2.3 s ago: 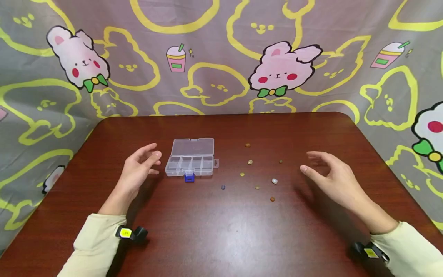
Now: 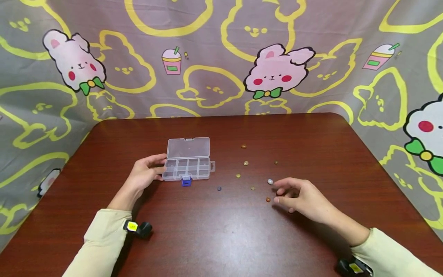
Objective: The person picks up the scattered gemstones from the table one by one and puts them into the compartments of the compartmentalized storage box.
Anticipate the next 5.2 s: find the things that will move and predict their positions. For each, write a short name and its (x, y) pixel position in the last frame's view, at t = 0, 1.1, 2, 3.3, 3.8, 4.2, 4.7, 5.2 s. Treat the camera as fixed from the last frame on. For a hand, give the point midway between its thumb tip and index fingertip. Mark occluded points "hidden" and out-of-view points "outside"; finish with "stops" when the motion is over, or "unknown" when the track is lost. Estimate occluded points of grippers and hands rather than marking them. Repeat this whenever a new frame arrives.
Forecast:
orange-red gemstone: (268, 199) (268, 199) (268, 199) (264, 196) (258, 192) (251, 189) (241, 183) (229, 176)
right hand: (274, 195) (267, 197) (268, 201) (265, 199) (258, 195) (253, 192) (242, 185) (229, 178)

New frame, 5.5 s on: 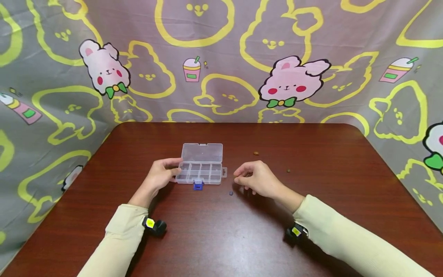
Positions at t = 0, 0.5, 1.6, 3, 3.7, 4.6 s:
orange-red gemstone: (235, 178) (225, 173) (210, 168) (190, 165) (183, 164) hidden
right hand: (235, 180) (225, 175) (209, 170) (189, 166) (183, 165) (182, 164)

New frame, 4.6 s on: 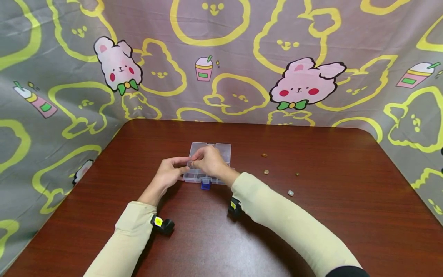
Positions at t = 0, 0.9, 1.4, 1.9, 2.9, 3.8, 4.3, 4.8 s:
right hand: (191, 163) (212, 170) (231, 178) (238, 192) (240, 196) stops

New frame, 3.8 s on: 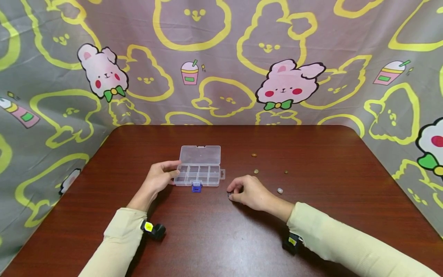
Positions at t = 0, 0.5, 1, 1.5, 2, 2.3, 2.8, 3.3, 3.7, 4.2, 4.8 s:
dark blue gemstone: (229, 195) (229, 195) (229, 195) (230, 193) (225, 189) (222, 186) (218, 182) (213, 175) (210, 172) (202, 169) (194, 164)
right hand: (229, 196) (229, 197) (230, 198) (230, 195) (226, 191) (222, 188) (218, 184) (213, 178) (209, 174) (201, 170) (194, 165)

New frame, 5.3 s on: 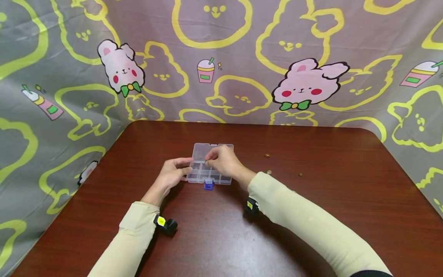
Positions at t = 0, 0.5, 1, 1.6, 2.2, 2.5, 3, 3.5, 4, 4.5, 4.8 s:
right hand: (205, 163) (205, 163) (206, 164) (217, 170) (233, 182) (244, 187) (264, 193) (275, 197) stops

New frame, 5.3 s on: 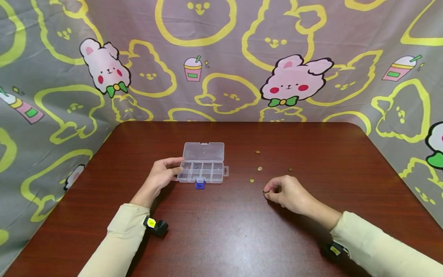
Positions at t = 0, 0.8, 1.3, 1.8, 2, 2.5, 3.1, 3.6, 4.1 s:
small yellow-green gemstone: (264, 192) (260, 189) (252, 187) (241, 184) (236, 181) (227, 177) (218, 169) (210, 165) (206, 164)
right hand: (266, 196) (262, 191) (254, 190) (243, 185) (238, 183) (228, 178) (217, 171) (210, 166) (206, 165)

